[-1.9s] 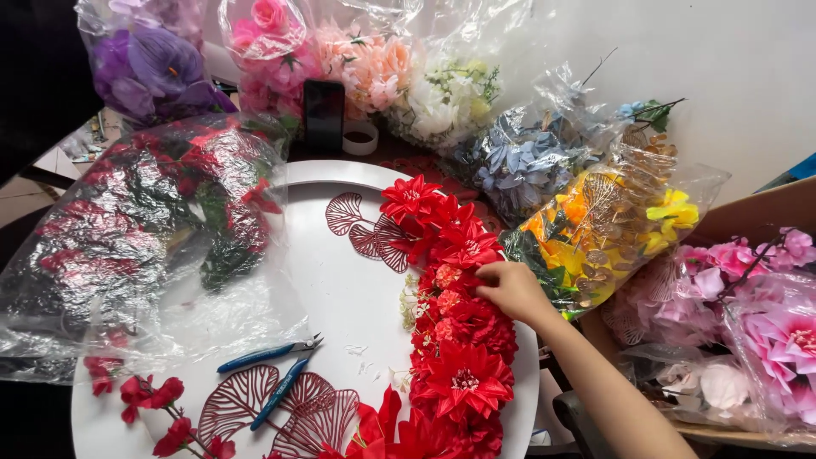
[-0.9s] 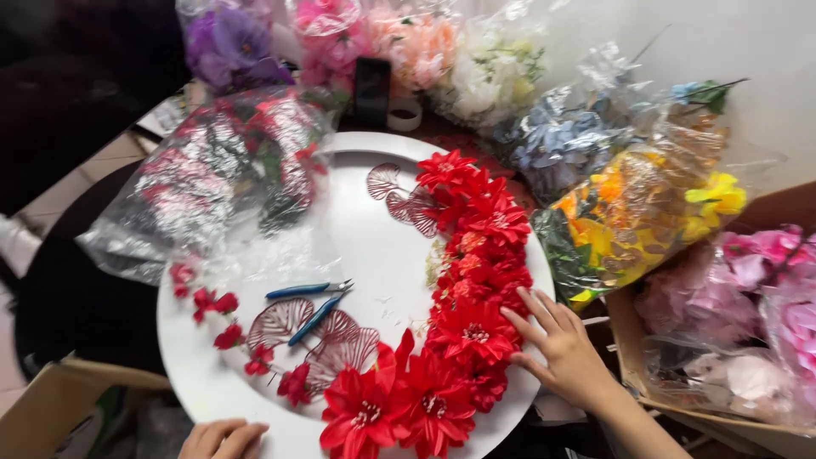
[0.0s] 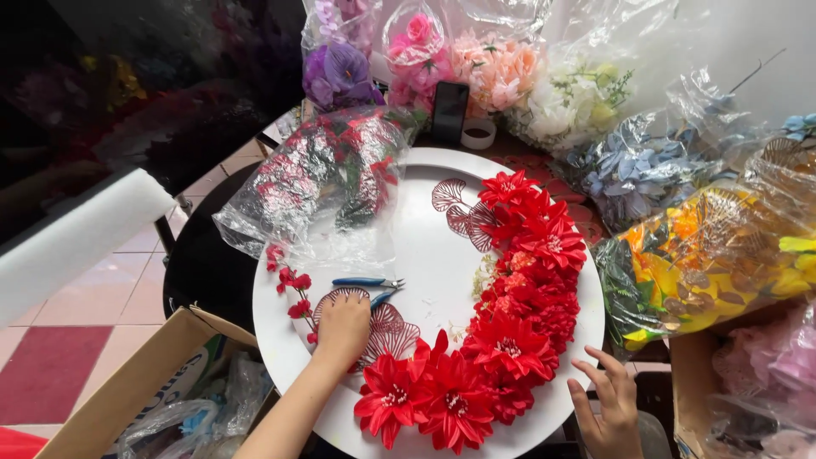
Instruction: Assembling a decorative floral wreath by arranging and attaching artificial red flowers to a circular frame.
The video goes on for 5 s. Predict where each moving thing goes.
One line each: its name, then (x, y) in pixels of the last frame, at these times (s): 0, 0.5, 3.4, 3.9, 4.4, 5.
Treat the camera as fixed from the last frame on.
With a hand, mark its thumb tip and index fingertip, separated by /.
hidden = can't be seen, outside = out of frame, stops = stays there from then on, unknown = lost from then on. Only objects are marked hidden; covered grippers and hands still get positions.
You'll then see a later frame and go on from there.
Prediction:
blue-handled cutting pliers: (374, 289) (372, 278) hidden hidden (270, 375) (261, 390)
clear plastic bag of red flowers: (325, 181) (325, 181) (335, 70) (336, 78) (346, 91) (346, 91)
left hand: (358, 314)/(362, 307) (358, 297)/(341, 284) unknown
right hand: (573, 384)/(576, 363) (581, 367)/(580, 353) (335, 133)/(311, 122) (354, 146)/(331, 124) (454, 345)/(413, 268) (424, 274)/(460, 236)

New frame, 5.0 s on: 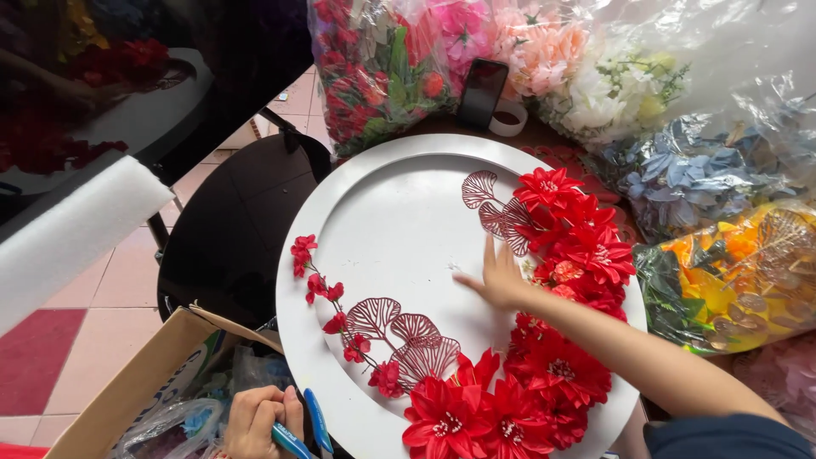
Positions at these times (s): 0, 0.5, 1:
right hand: (454, 276)/(490, 234) (388, 275)/(425, 232) (349, 302)/(344, 255)

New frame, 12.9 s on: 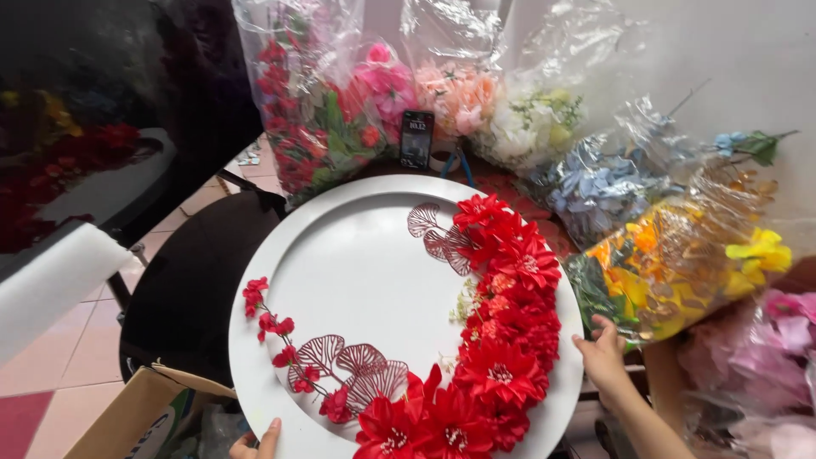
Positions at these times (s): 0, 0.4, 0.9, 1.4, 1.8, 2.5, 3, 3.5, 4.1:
white round frame with red flowers: (405, 321) (408, 320) (379, 337) (365, 325) (361, 331) (370, 334) (371, 322) (380, 289) (419, 320)
left hand: (274, 416)/(256, 434) (283, 417)/(266, 426) (235, 418)/(214, 411) (228, 415)/(203, 414) (224, 419)/(193, 420) (217, 419)/(216, 436) (231, 404)/(212, 416) (227, 333)/(201, 341) (246, 326)/(237, 317)
right hand: (578, 335)/(592, 317) (565, 373)/(573, 363) (525, 447)/(522, 422) (556, 369)/(553, 374) (575, 437)/(538, 385) (545, 278)/(541, 267) (537, 261)/(531, 271) (562, 280)/(558, 293) (627, 431)/(610, 420)

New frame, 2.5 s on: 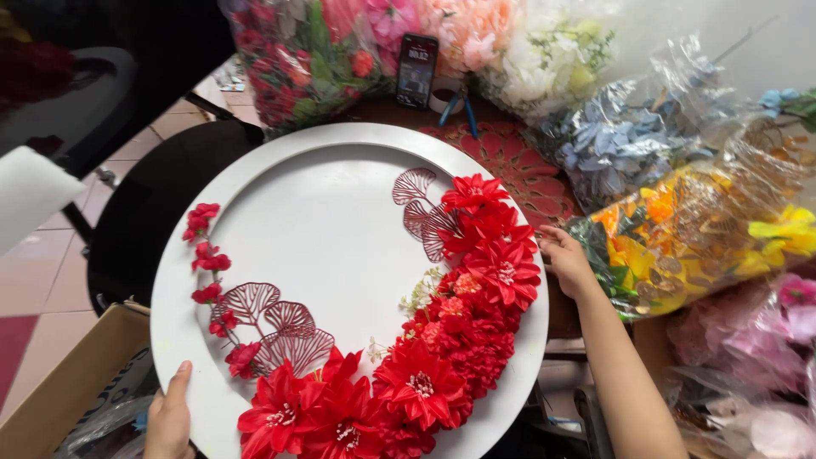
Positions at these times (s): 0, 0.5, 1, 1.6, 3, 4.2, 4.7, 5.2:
white round frame with red flowers: (351, 288) (353, 275) (362, 240) (398, 273) (395, 290) (417, 282) (427, 284) (434, 286)
left hand: (187, 365)/(188, 379) (196, 356)/(178, 364) (187, 284)/(161, 289) (211, 276)/(203, 265) (186, 292)/(177, 331) (191, 298)/(193, 327) (292, 379)/(287, 370) (296, 440)/(284, 453)
right hand: (542, 241)/(539, 229) (536, 222)/(528, 231) (559, 245)/(553, 257) (602, 398)/(587, 386) outside unknown

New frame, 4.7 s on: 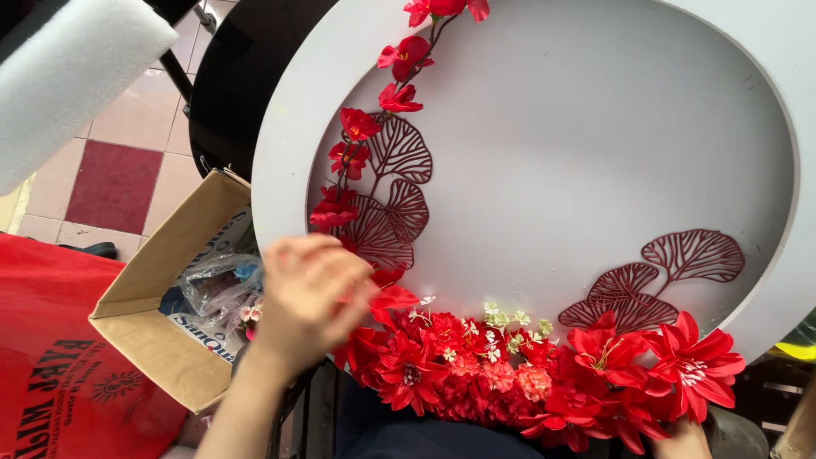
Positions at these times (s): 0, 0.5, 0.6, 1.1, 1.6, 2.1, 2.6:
white round frame with red flowers: (540, 175) (545, 175) (547, 175) (543, 195) stops
left hand: (374, 281)/(370, 272) (366, 329)/(352, 334) (365, 329)/(355, 331) (291, 341)/(289, 329) (255, 287)/(267, 286) (308, 304)/(308, 301) (301, 351)/(290, 355)

